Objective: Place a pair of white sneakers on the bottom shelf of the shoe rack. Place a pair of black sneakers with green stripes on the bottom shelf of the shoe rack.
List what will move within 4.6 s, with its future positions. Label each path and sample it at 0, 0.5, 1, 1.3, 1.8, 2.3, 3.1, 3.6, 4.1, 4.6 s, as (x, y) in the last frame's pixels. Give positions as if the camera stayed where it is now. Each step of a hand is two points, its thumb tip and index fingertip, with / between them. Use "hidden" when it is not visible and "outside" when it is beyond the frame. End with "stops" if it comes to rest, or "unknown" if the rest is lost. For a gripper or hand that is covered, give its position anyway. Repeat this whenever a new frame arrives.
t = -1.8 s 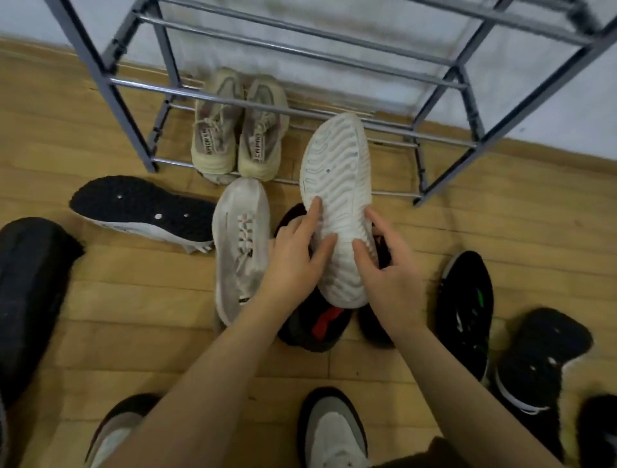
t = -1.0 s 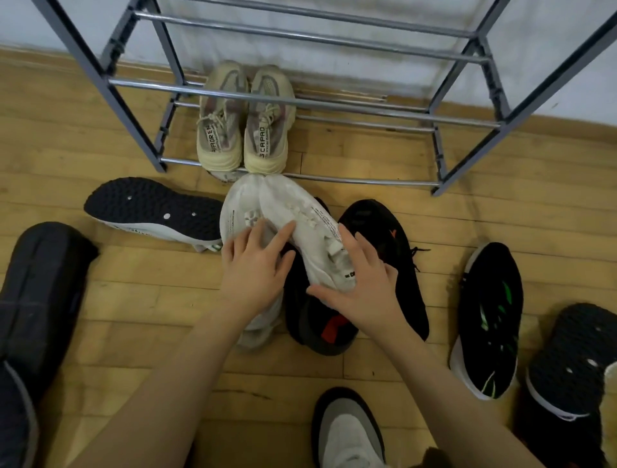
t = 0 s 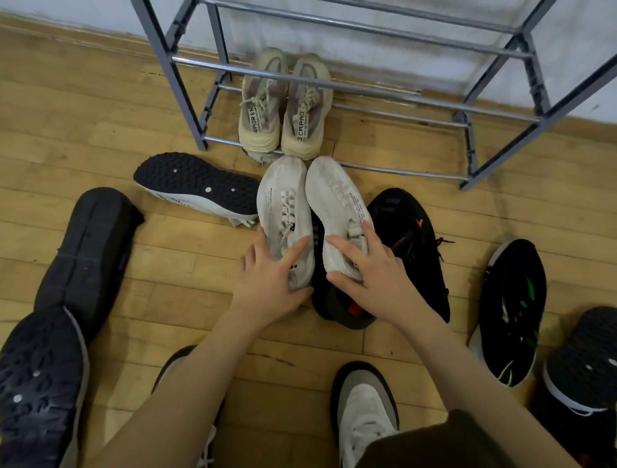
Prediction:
white sneaker: (339, 214) (349, 199) (414, 150) (421, 127) (402, 113) (412, 117) (402, 114) (402, 115) (401, 123) (401, 123)
white sneaker: (285, 220) (287, 210) (362, 141) (378, 110) (363, 103) (363, 106) (359, 106) (358, 108) (356, 115) (356, 115)
black sneaker with green stripes: (509, 312) (509, 312) (509, 312) (509, 312) (509, 312) (509, 312) (509, 312) (509, 312) (509, 312) (490, 311)
left hand: (316, 285)/(308, 228) (312, 254)/(305, 225) (376, 190)/(369, 165) (391, 156)/(386, 133) (372, 160)/(375, 122) (370, 155)/(378, 131) (370, 155)/(371, 139) (365, 156)/(364, 142) (390, 182)/(386, 167) (467, 267)/(469, 254)
right hand: (327, 270)/(328, 231) (338, 251)/(338, 222) (398, 190)/(404, 161) (405, 157)/(410, 133) (383, 160)/(389, 125) (397, 159)/(398, 131) (388, 157)/(388, 129) (384, 167)/(386, 139) (425, 192)/(431, 169) (494, 298)/(508, 282)

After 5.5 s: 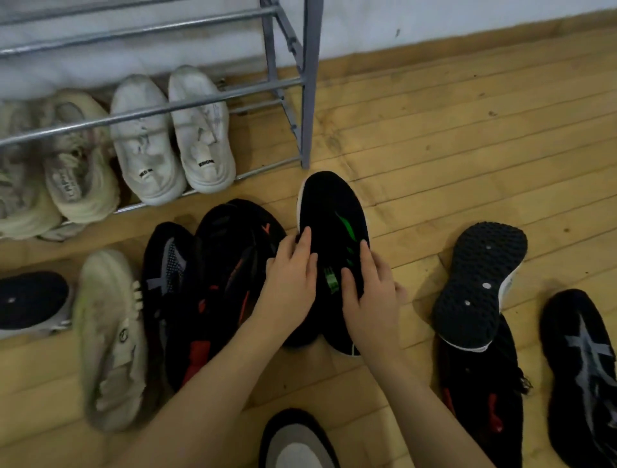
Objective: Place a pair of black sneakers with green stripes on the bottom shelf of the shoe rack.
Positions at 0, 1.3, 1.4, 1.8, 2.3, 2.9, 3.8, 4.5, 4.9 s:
black sneaker with green stripes: (334, 261) (85, 319) (108, 319) (93, 328) (81, 323) stops
white knit sneaker with black sole: (34, 303) (34, 303) (34, 303) (34, 303) (3, 310) (9, 334) outside (4, 372) outside
left hand: (316, 253)/(309, 222) (43, 310)/(22, 279) (61, 316)/(66, 282) (15, 316)/(7, 280) outside outside outside outside outside
right hand: (347, 268)/(361, 238) (63, 312)/(94, 268) (92, 309)/(117, 270) (62, 298)/(69, 268) outside outside outside outside (18, 330)/(33, 306)

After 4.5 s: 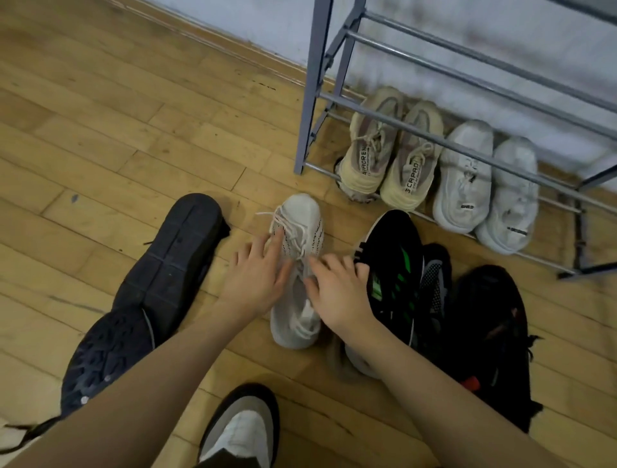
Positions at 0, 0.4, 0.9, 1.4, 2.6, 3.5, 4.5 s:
black sneaker with orange marks: (172, 265) (172, 265) (172, 265) (172, 265) (201, 266) (234, 214) (223, 259)
left hand: (293, 256)/(277, 226) (331, 268)/(325, 250) (384, 298)/(378, 261) (340, 285)/(327, 269) (176, 254)/(165, 224) (218, 223)/(223, 196) (209, 266)/(172, 241)
right hand: (308, 270)/(309, 246) (368, 269)/(365, 252) (403, 302)/(413, 271) (382, 280)/(381, 255) (199, 238)/(202, 192) (266, 223)/(270, 200) (236, 259)/(236, 235)

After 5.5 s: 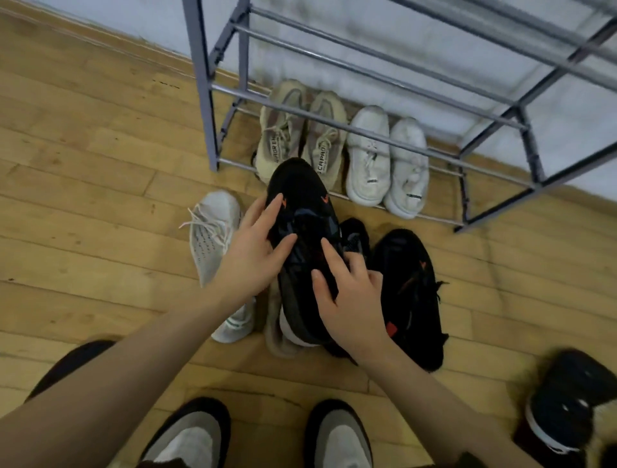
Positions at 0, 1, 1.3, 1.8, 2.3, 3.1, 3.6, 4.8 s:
black sneaker with orange marks: (307, 246) (361, 271) (360, 269) (364, 267) (373, 251) (374, 188) (316, 73) (297, 63)
black sneaker with orange marks: (415, 299) (415, 299) (420, 300) (420, 305) (450, 311) (476, 213) (411, 78) (356, 73)
left hand: (295, 229)/(281, 185) (417, 310)/(403, 258) (406, 325)/(406, 274) (407, 334)/(405, 286) (400, 319)/(407, 288) (423, 280)/(421, 235) (366, 128)/(359, 87) (306, 103)/(310, 68)
right hand: (316, 269)/(325, 238) (445, 305)/(437, 283) (406, 336)/(423, 304) (411, 348)/(412, 319) (441, 355)/(443, 332) (474, 287)/(476, 252) (402, 137)/(404, 104) (330, 104)/(335, 76)

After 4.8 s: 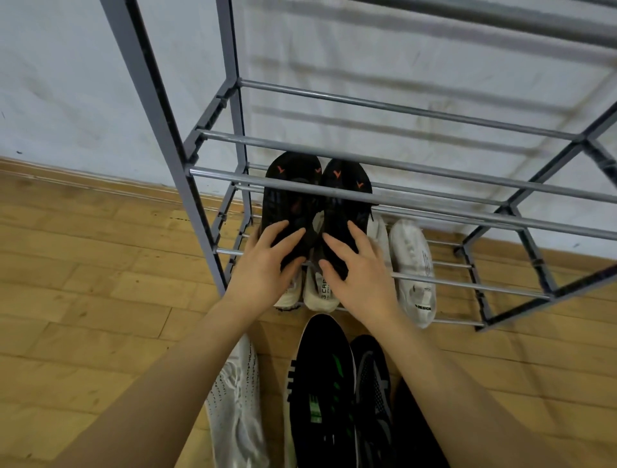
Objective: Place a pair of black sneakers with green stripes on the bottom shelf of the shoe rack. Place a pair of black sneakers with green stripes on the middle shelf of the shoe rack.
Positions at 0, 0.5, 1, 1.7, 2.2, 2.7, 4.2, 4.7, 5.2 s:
black sneaker with green stripes: outside outside outside outside outside outside outside outside (239, 430)
left hand: (300, 258)/(301, 227) (305, 259)/(304, 230) (215, 328)/(212, 289) outside outside outside/(154, 417) (141, 447)/(117, 417) (128, 435)/(123, 401) (235, 367)/(232, 333)
right hand: (322, 258)/(324, 230) (325, 259)/(326, 233) (263, 317)/(259, 285) outside outside (182, 443)/(175, 411) (169, 424)/(167, 387) (164, 417)/(164, 375) (269, 366)/(273, 331)

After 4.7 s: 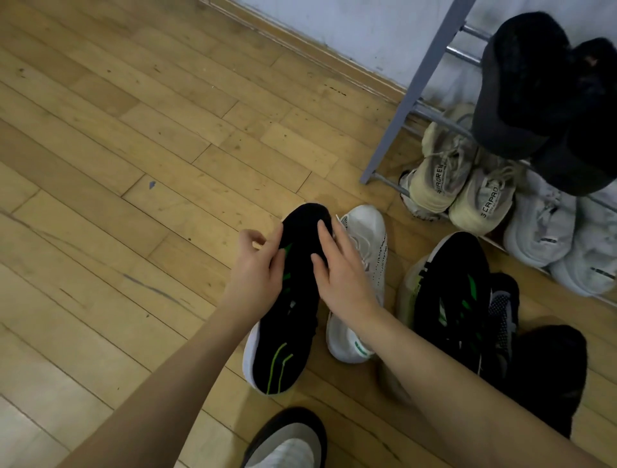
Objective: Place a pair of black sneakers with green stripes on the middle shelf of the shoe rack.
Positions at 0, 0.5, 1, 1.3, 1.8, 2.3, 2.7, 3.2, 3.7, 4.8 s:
black sneaker with green stripes: (451, 304) (451, 304) (451, 304) (456, 318) (453, 315) (453, 313) (423, 265) outside outside outside
black sneaker with green stripes: (287, 299) (391, 297) (406, 304) (412, 311) (401, 302) (403, 316) (361, 316) hidden outside outside
left hand: (281, 252)/(280, 223) (393, 236)/(397, 203) (405, 268)/(394, 235) (403, 338)/(397, 290) (389, 361)/(398, 316) (395, 355)/(397, 313) (365, 322)/(357, 265) outside outside outside
right hand: (312, 251)/(318, 216) (430, 249)/(439, 219) (424, 280)/(421, 255) (424, 335)/(416, 307) (407, 368)/(424, 323) (422, 364)/(421, 324) (386, 337)/(382, 286) outside outside outside

